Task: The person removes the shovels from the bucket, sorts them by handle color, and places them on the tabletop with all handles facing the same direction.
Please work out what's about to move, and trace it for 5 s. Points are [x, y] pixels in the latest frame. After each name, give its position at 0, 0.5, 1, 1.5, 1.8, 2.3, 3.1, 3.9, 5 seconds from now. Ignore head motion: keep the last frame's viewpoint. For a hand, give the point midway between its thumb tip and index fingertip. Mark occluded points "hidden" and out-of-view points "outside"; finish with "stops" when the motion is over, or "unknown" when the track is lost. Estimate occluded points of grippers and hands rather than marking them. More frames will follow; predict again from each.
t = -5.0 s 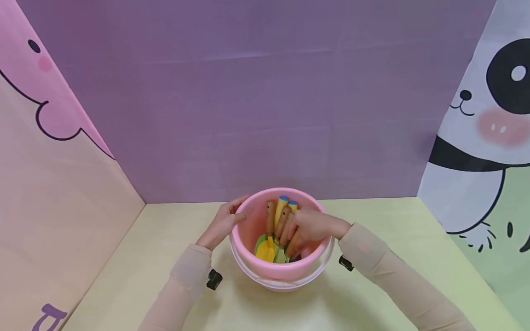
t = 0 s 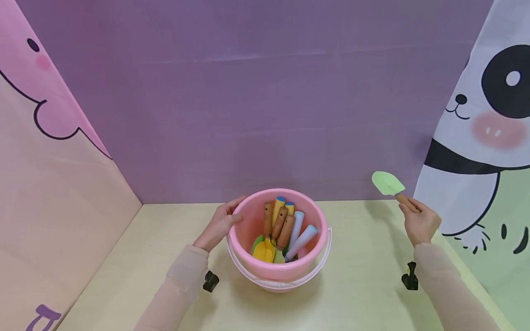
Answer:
light green shovel with wooden handle: [397, 195] [407, 212] [410, 222] [409, 226] [408, 225] stops
right hand: [393, 198] [402, 214] [405, 225] [405, 228] [405, 228] [403, 226] [402, 226] [403, 203] [307, 205]

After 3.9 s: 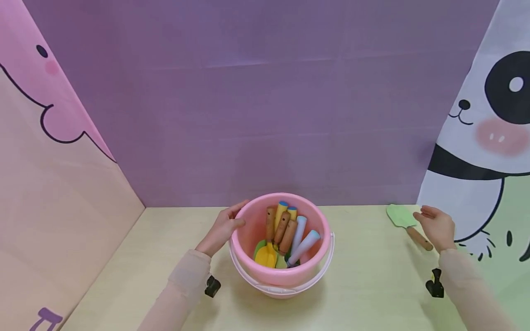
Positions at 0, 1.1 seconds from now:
right hand: [406, 208] [310, 210]

